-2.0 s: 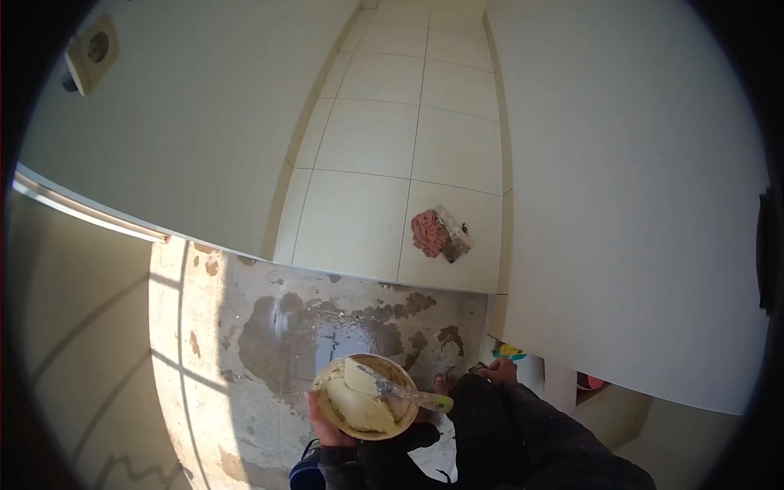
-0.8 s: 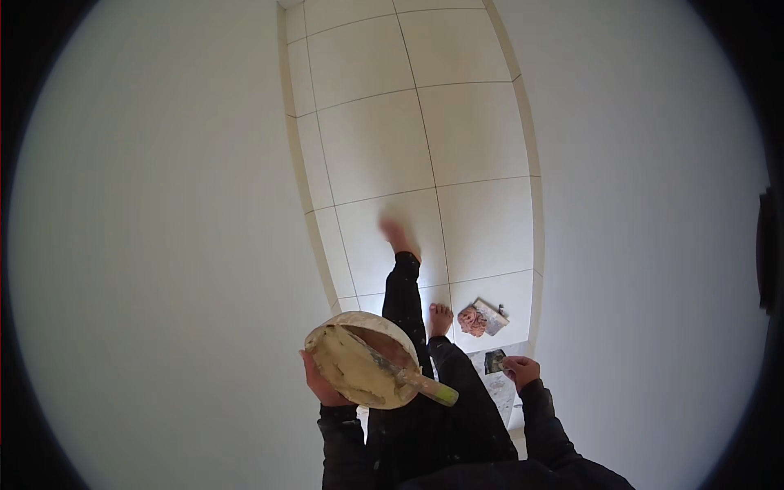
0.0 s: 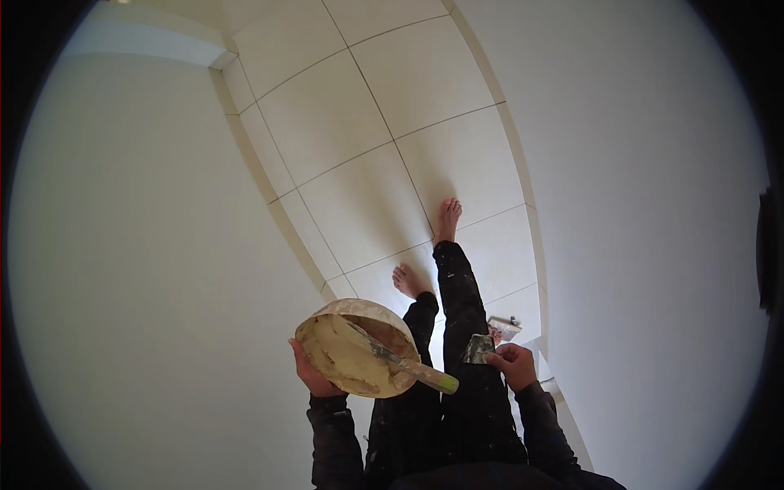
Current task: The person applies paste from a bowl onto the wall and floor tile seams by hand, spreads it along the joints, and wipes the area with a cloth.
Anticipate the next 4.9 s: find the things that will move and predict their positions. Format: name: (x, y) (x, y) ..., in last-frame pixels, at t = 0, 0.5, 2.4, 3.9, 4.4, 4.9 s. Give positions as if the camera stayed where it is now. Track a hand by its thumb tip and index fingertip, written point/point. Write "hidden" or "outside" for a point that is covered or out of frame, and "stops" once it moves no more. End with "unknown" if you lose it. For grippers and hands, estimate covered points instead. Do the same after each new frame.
bowl of paste with putty knife: (356, 348) (339, 321) (391, 243) (478, 261) (482, 267) (418, 321)
small dark scraper: (479, 349) (471, 353) (491, 204) (566, 267) stops
left hand: (289, 336)/(319, 312) (268, 309)/(299, 286) (323, 220)/(353, 209) (428, 233)/(446, 224) (429, 238)/(448, 231) (356, 284)/(384, 274)
right hand: (486, 353)/(491, 352) (478, 355)/(480, 357) (497, 217)/(498, 198) (467, 281)/(460, 256) (466, 293)/(465, 275) (443, 92)/(444, 75)

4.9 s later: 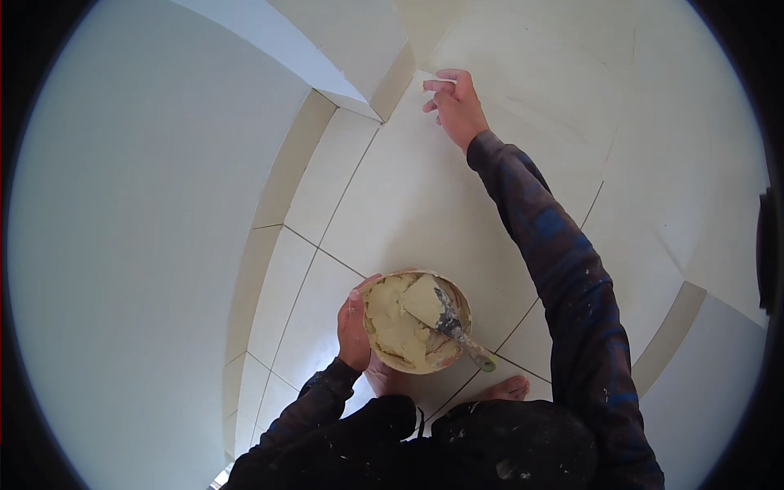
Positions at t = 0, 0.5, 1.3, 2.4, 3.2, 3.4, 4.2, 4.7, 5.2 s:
bowl of paste with putty knife: (415, 322) (408, 350) hidden (398, 348) (374, 336) (367, 339) (367, 342) (364, 331) hidden
left hand: (353, 286)/(381, 275) (346, 316)/(372, 303) unknown
right hand: (439, 92)/(439, 75) (440, 92)/(454, 64) (416, 116)/(432, 84) (407, 155)/(421, 129) (460, 108)/(477, 87) (468, 99)/(484, 77) (470, 119)/(487, 109) (446, 130)/(450, 113) (497, 90)/(473, 100)

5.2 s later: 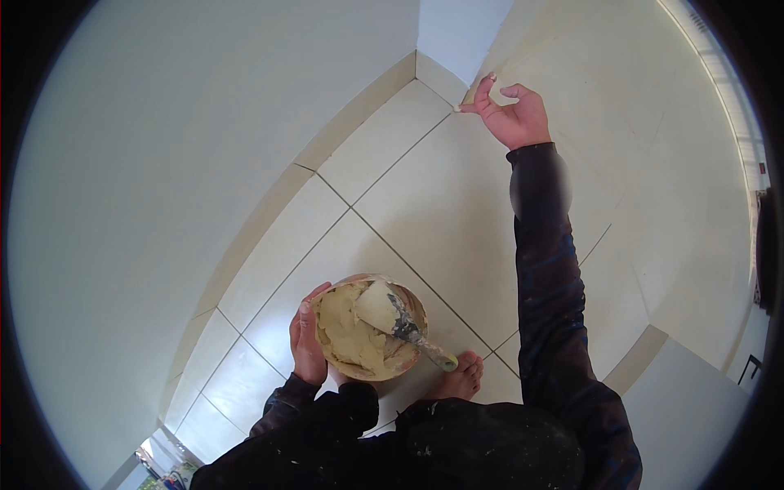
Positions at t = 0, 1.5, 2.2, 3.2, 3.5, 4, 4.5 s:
bowl of paste with putty knife: hidden (343, 358) (348, 354) (353, 346) (355, 343) stops
right hand: (501, 91)/(477, 101) (502, 103)/(498, 79) (524, 86)/(535, 71) (499, 149)/(497, 134) (496, 139)/(495, 141) (497, 133)/(499, 136) (500, 127)/(505, 129)

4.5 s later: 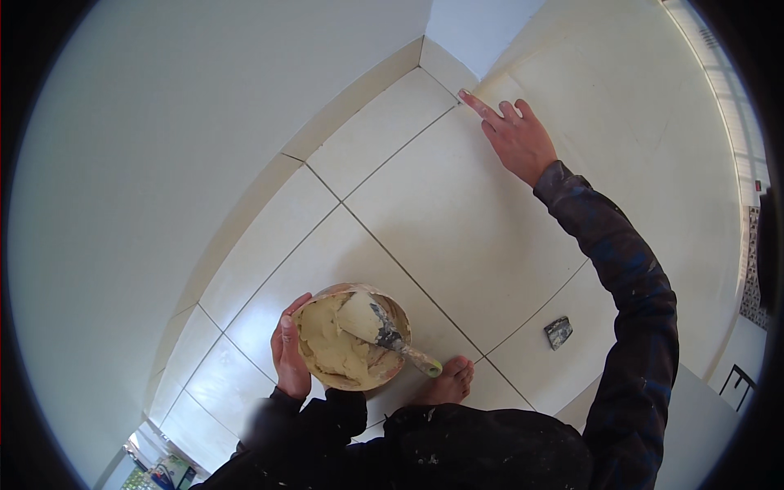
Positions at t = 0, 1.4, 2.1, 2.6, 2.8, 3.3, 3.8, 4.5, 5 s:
bowl of paste with putty knife: (352, 338) hidden (353, 340) (347, 346) (360, 354) (332, 368) (302, 410) outside outside
right hand: (500, 126)/(505, 128) (447, 131)/(455, 116) (421, 141)/(430, 124) (393, 133)/(413, 119) (378, 139)/(395, 126) (451, 98)/(462, 83) (355, 230)/(369, 200) outside outside

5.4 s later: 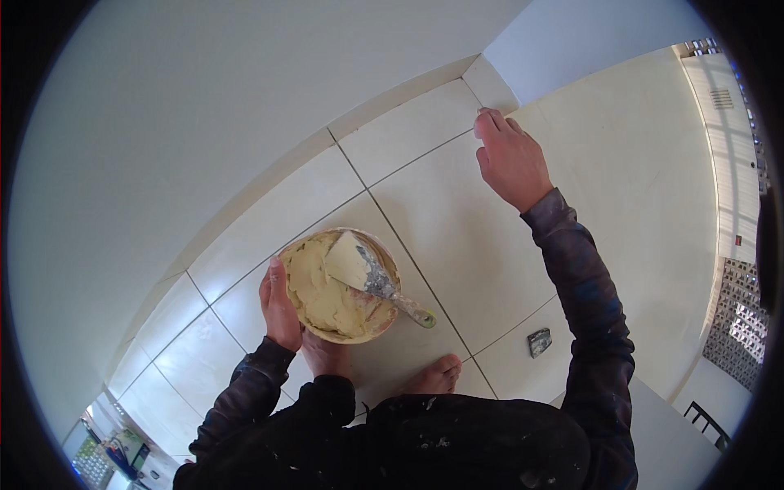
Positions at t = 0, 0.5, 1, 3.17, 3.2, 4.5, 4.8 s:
bowl of paste with putty knife: (339, 285) (341, 203) (331, 200) (552, 397) (551, 396) (560, 431) (521, 432)
left hand: (271, 255)/(302, 251) (280, 175)/(304, 177) (271, 169)/(297, 173) (528, 387)/(518, 363) (527, 385)/(518, 361) (542, 431)/(538, 401) (480, 437)/(491, 402)
right hand: (484, 143)/(480, 130) (464, 68)/(462, 56) (470, 83)/(471, 75) (642, 227)/(645, 215) (641, 233)/(643, 222) (663, 287)/(667, 268) (596, 437)/(597, 429)

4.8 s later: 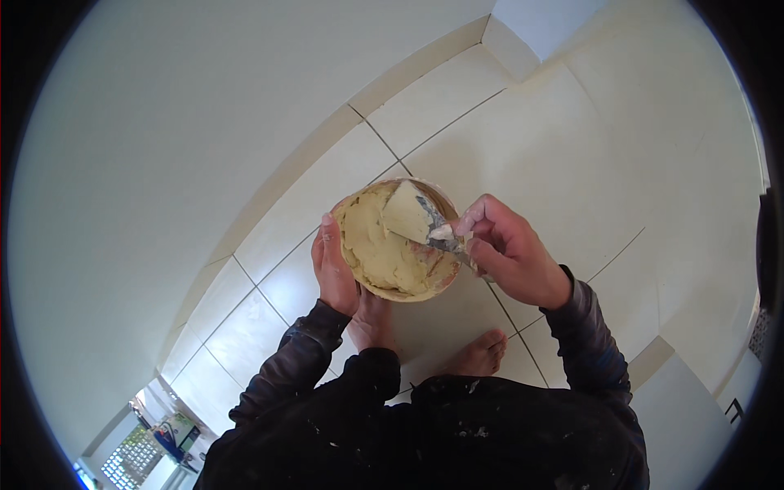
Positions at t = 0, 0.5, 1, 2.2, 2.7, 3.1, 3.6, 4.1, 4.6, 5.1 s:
bowl of paste with putty knife: (397, 240) (282, 182) (318, 200) (362, 127) (287, 55) (312, 22) (291, 40) (287, 36) (295, 32) (296, 37)
left hand: (320, 210)/(354, 203) (252, 175)/(269, 173) (272, 186)/(294, 183) (316, 114)/(335, 117) (226, 51)/(257, 54) (234, 20)/(267, 25) (222, 29)/(251, 30) (218, 24)/(250, 29) (224, 20)/(254, 26) (226, 25)/(255, 28)
right hand: (472, 237)/(465, 221) (296, 201)/(294, 193) (375, 151)/(371, 142) (408, 26)/(419, 18) outside outside outside outside outside outside

